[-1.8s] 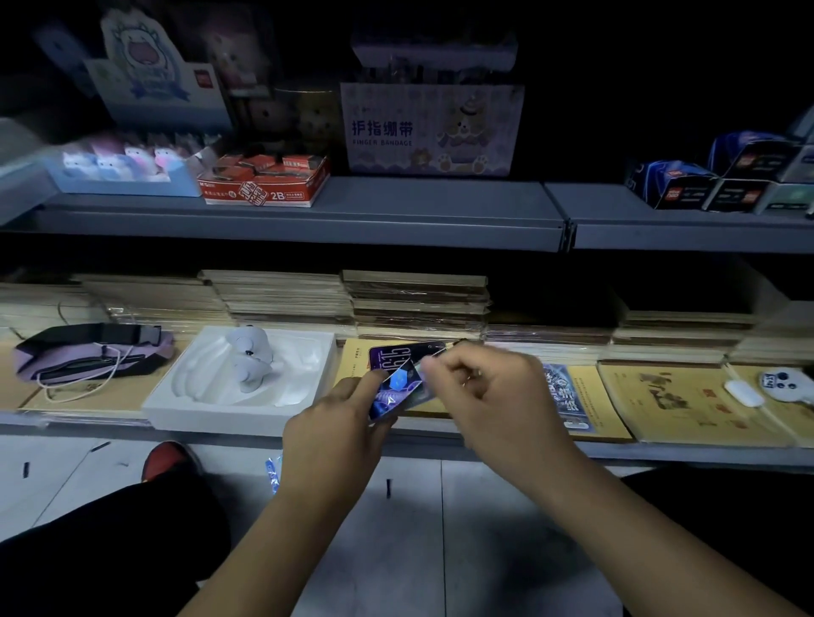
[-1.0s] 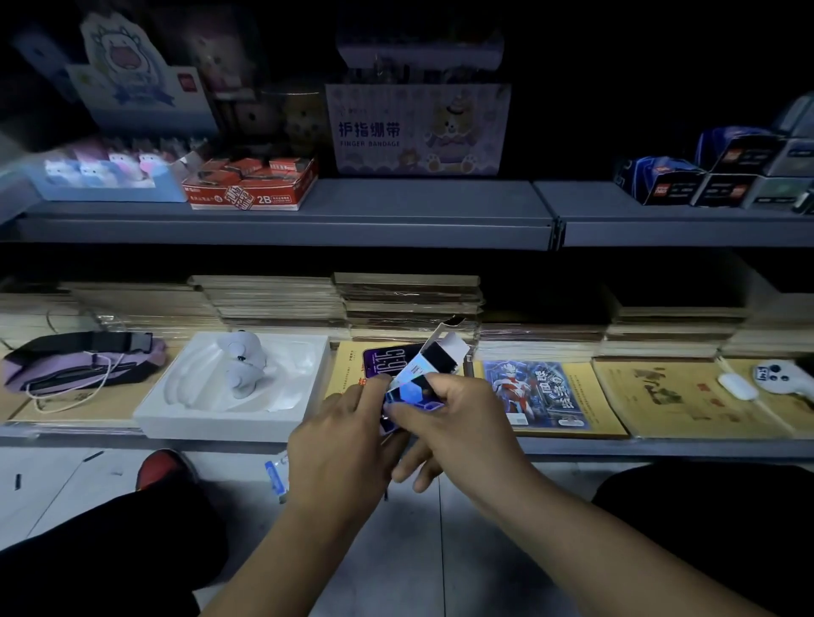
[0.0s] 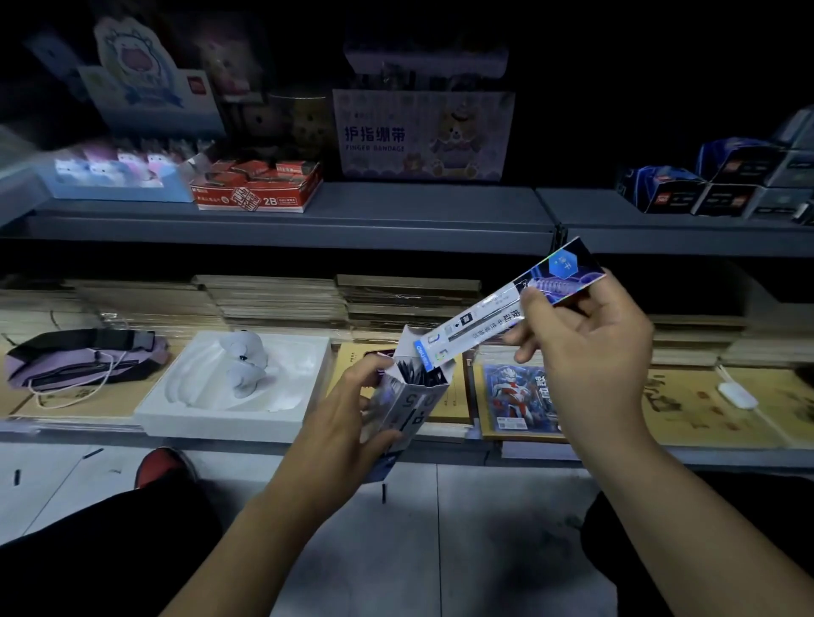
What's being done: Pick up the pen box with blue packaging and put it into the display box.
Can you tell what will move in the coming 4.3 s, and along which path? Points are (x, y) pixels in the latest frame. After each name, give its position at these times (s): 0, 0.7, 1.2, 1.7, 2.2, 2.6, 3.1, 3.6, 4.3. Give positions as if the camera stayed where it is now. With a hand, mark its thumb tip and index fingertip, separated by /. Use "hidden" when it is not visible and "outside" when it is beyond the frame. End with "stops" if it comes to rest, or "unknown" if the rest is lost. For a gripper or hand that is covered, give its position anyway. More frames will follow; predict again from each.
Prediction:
slim blue and white refill packet: (504, 307) (505, 317) (499, 321) (459, 354) (455, 358) (448, 372) (459, 374) (459, 383) (438, 388)
left hand: (402, 430)/(397, 362) (400, 426)/(390, 372) (394, 426)/(391, 372) (392, 430)/(402, 381) (394, 427)/(391, 353) (391, 423)/(400, 364) (388, 426)/(403, 368) (384, 430)/(400, 374) (388, 428)/(406, 376)
right hand: (531, 295)/(534, 297) (533, 302)/(539, 305) (528, 300)/(531, 303) (462, 345)/(471, 345) (443, 368)/(443, 376) (442, 381)/(437, 388) (445, 384)/(433, 392) (443, 391)/(432, 396) (434, 410)/(424, 409)

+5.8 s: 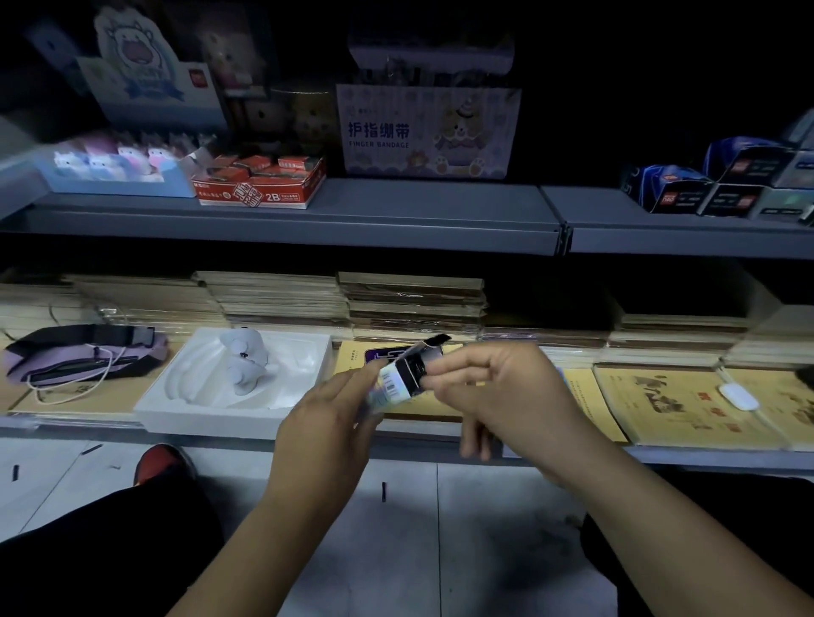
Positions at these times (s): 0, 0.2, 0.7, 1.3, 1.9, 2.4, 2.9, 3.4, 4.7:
blue holographic pen refill box: (392, 384) (392, 389) (414, 437) (421, 469) (414, 477) (410, 467) (456, 359) (448, 357) (415, 357)
left hand: (381, 412)/(387, 358) (401, 422)/(398, 369) (416, 426)/(378, 345) (409, 424)/(398, 361) (413, 424)/(405, 346) (402, 412)/(388, 351) (383, 393)/(388, 355) (386, 380)/(389, 347) (333, 360)/(355, 346)
right hand: (439, 386)/(428, 378) (456, 368)/(450, 355) (443, 356)/(433, 340) (439, 350)/(438, 322) (447, 351)/(432, 355) (420, 375)/(414, 350) (500, 314)/(503, 305) (500, 334)/(507, 329) (485, 340)/(485, 336)

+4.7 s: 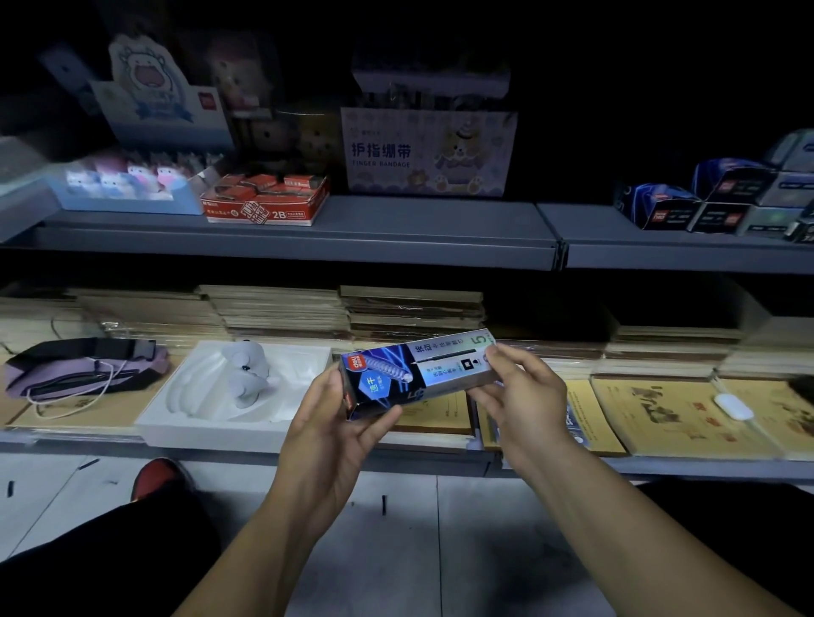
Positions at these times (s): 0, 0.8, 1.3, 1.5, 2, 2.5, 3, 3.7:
blue holographic pen refill box: (420, 370) (431, 336) (546, 221) (610, 181) (704, 171) (692, 173) stops
left hand: (339, 374)/(360, 359) (355, 334)/(350, 322) (547, 238)/(545, 231) (610, 195)/(588, 184) (691, 201)/(667, 167) (669, 195)/(664, 153) (674, 196)/(676, 151) (657, 220)/(654, 154)
right hand: (488, 353)/(487, 349) (497, 319)/(486, 327) (587, 272)/(578, 280) (644, 226)/(636, 228) (710, 192)/(728, 174) (710, 206)/(715, 192) (708, 204)/(722, 193) (695, 217)/(707, 195)

